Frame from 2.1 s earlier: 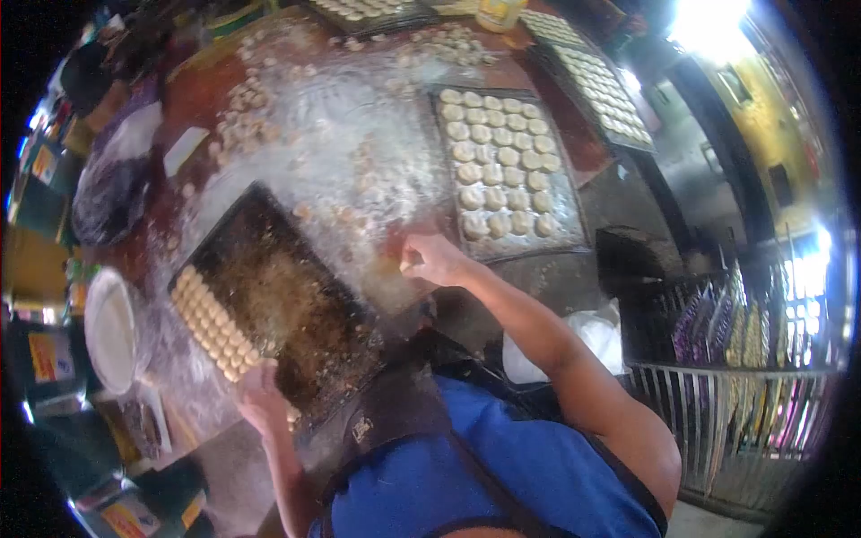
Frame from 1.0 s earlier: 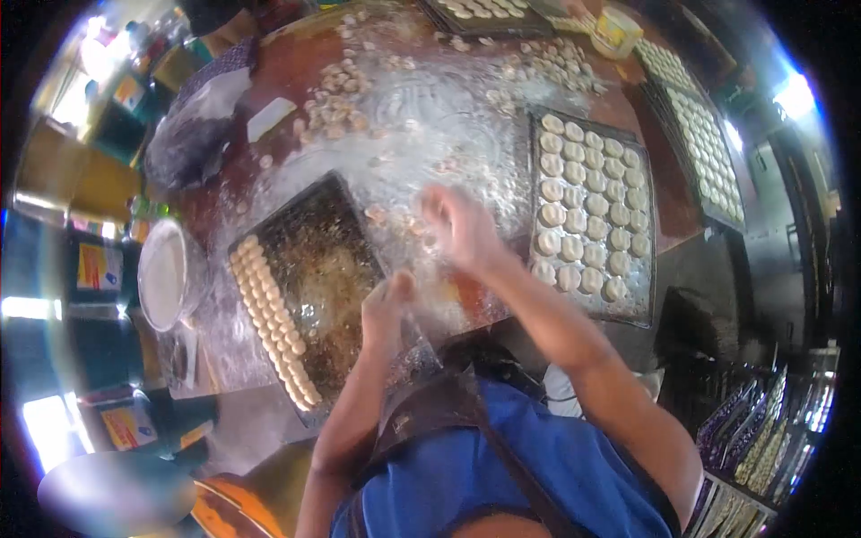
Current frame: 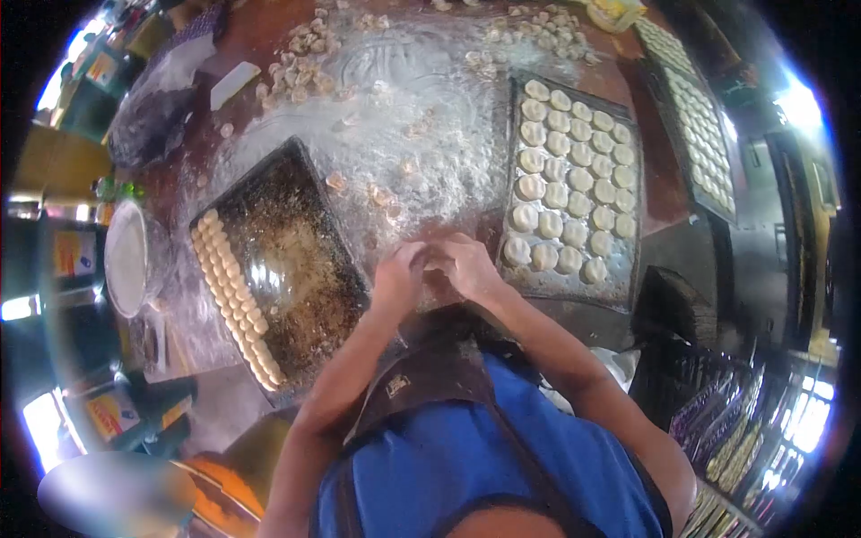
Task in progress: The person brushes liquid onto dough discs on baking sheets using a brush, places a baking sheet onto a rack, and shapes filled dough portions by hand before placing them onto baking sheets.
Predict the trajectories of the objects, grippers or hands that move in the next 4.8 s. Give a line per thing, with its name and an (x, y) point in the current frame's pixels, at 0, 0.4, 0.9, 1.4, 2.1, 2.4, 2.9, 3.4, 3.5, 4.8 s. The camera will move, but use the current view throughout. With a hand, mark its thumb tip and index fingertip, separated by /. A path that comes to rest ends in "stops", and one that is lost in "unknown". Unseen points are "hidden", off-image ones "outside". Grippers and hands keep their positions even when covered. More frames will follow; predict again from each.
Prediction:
filled dough piece: (433, 262) (421, 261) (421, 269) (618, 250) stops
filled dough piece: hidden hidden (263, 322) (350, 244) (361, 241) (382, 262) (423, 254) (423, 253) (420, 253) (603, 270)
left hand: (420, 256)/(422, 241) (410, 276)/(419, 252) (263, 336)/(256, 323) (350, 240)/(356, 230) (353, 250)/(365, 245) (362, 295)/(368, 269) (392, 268)/(403, 248) (413, 255)/(420, 242) (417, 262)/(422, 241) (531, 286)/(535, 257)
right hand: (434, 255)/(430, 246) (417, 261)/(420, 242) (417, 278)/(435, 268) (608, 249)/(630, 242) (364, 251)/(360, 241) (366, 292)/(359, 272) (411, 275)/(408, 263) (423, 252)/(421, 237) (417, 252)/(412, 235) (605, 296)/(615, 281)

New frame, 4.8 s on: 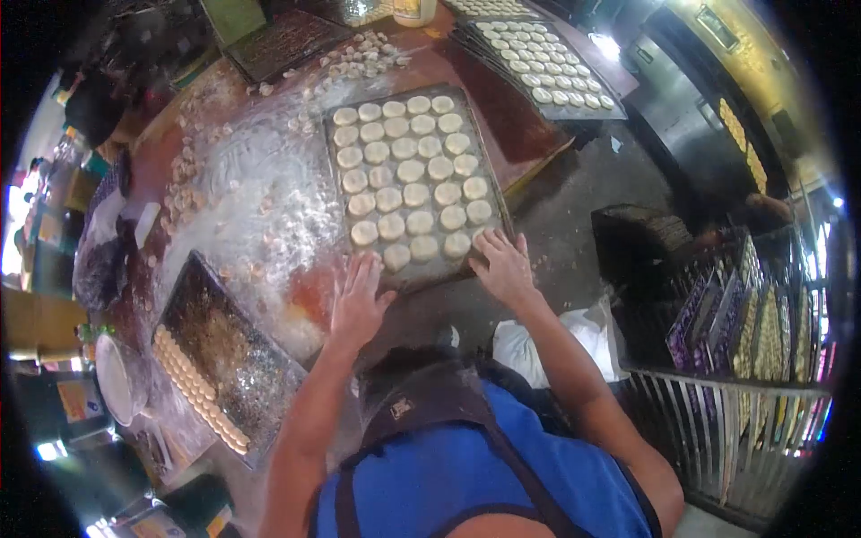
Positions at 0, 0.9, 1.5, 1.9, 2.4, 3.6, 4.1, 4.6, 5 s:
baking sheet of dough discs: (413, 182) (428, 151) (443, 129) stops
filled dough piece: (483, 238) (518, 141) stops
left hand: (384, 286)/(372, 259) (386, 205)/(376, 206) (414, 180)/(403, 185) (412, 185)/(403, 187) (413, 181)/(405, 184) (404, 185)/(396, 187) (387, 188)/(376, 194) (391, 191)/(382, 193) (402, 182)/(387, 187)
right hand: (475, 260)/(479, 241) (525, 169)/(529, 170) (572, 112)/(564, 122) (571, 113)/(564, 118) (560, 112)/(552, 119) (582, 177)/(579, 178) (587, 177)/(585, 179) (578, 183)/(576, 187) (574, 187)/(574, 189)

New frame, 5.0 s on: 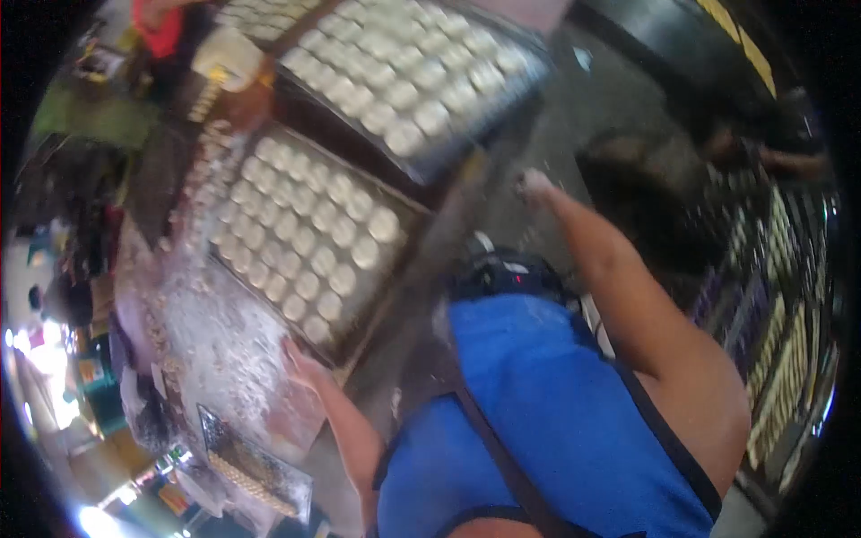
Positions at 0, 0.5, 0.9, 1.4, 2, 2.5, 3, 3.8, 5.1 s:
left hand: (285, 340)/(281, 337) (294, 335)/(289, 327) (290, 348)/(287, 354) (294, 339)/(290, 332) (285, 339)/(282, 334) (282, 338)/(282, 336) (287, 334)/(285, 332) (284, 330)/(283, 329) (289, 351)/(292, 346)
right hand: (516, 188)/(519, 186) (532, 243)/(541, 246) (521, 230)/(522, 226) (520, 233)/(520, 228) (503, 181)/(505, 177) (517, 175)/(519, 176) (489, 227)/(488, 218) (512, 204)/(510, 197) (557, 249)/(550, 247)

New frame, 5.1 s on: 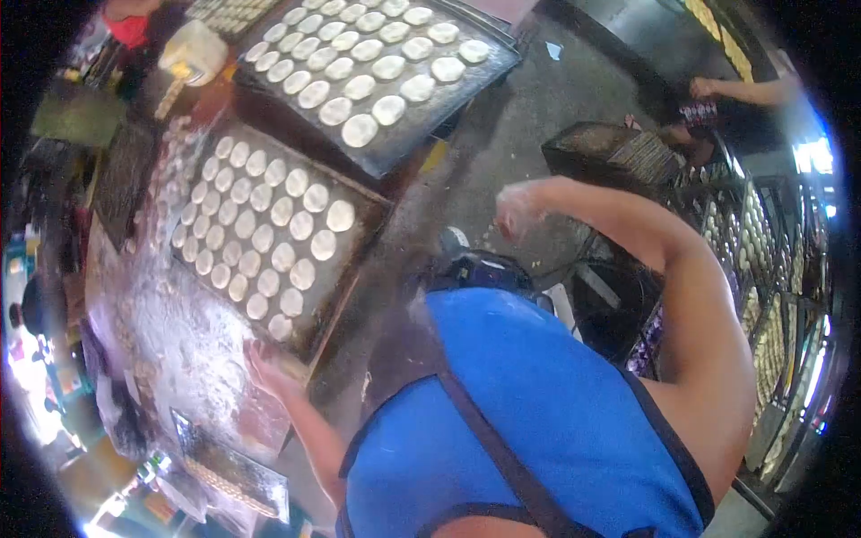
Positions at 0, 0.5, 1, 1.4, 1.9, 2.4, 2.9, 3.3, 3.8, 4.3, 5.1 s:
left hand: (253, 351)/(255, 346) (367, 406)/(368, 399) unknown
right hand: (519, 240)/(513, 238) (529, 267)/(519, 262) (551, 184)/(541, 180) (557, 167)/(548, 166) (553, 185)/(545, 185) (530, 247)/(525, 245) (525, 245)/(515, 236) (541, 186)/(535, 183) (549, 158)/(544, 156) (554, 182)/(549, 181) (532, 276)/(531, 271)

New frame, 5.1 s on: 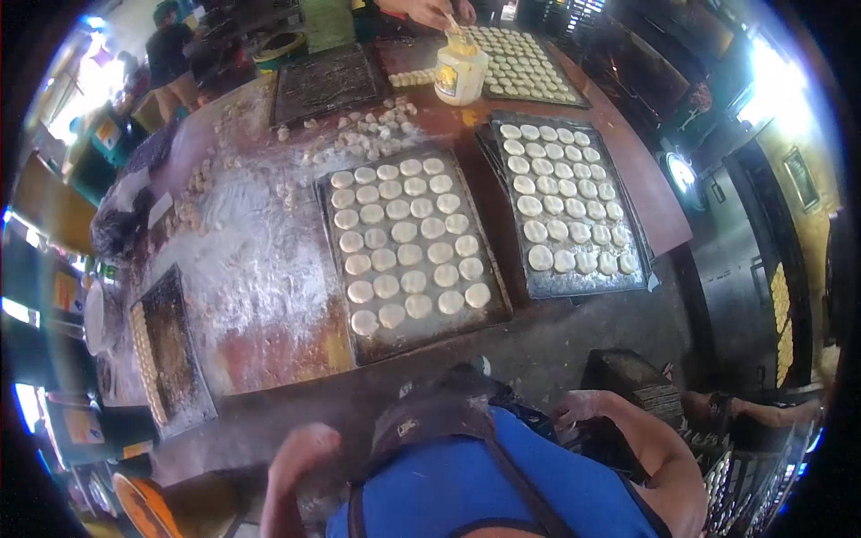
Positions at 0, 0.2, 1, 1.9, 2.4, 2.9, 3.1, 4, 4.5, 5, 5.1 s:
yellow-handled pastry brush: (457, 38) (457, 38) (456, 53) (462, 33) (463, 35) (466, 37) (464, 38) (383, 306) (365, 266) (402, 171) (445, 155)
left hand: (331, 443)/(331, 437) (303, 374)/(303, 368) (309, 265)/(284, 262) (309, 264)/(285, 257) (308, 266)/(285, 259) (308, 265)/(284, 259) (308, 265)/(284, 259) (259, 295)/(248, 284) (248, 304)/(234, 292) stops
right hand: (557, 428)/(555, 425) (558, 412)/(556, 409) (460, 62)/(464, 49) (458, 31)/(464, 29) (462, 36)/(466, 35) (464, 35)/(467, 34) (466, 34)/(470, 32) (409, 305)/(415, 292) (376, 267)/(389, 268) (401, 178)/(415, 189) (436, 157)/(448, 163)

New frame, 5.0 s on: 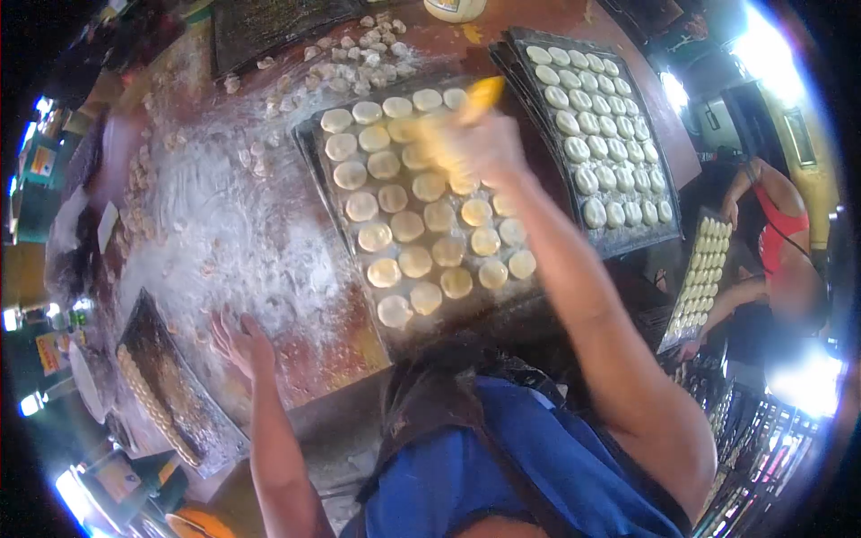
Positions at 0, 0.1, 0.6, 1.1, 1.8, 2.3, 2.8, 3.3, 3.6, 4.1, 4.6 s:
yellow-handled pastry brush: (452, 124) (508, 100) (513, 66) (398, 219) (446, 329) (623, 41) (703, 214) (685, 144) (633, 103) (601, 48) (605, 170)
left hand: (242, 317)/(223, 306) (242, 316)/(223, 305) (243, 317)/(221, 306) (242, 316)/(221, 306) (244, 321)/(223, 312) (282, 326)/(263, 320) (278, 324)/(260, 317) (284, 324)/(266, 320) (276, 329)/(261, 321) stops
right hand: (437, 127)/(450, 137) (475, 93)/(487, 100) (480, 52)/(494, 63) (406, 213)/(398, 208) (451, 343)/(450, 315) (618, 36)/(615, 37) (695, 210)/(694, 211) (664, 136)/(665, 138) (633, 97)/(631, 106) (600, 42)/(607, 51) (604, 127)/(591, 121)

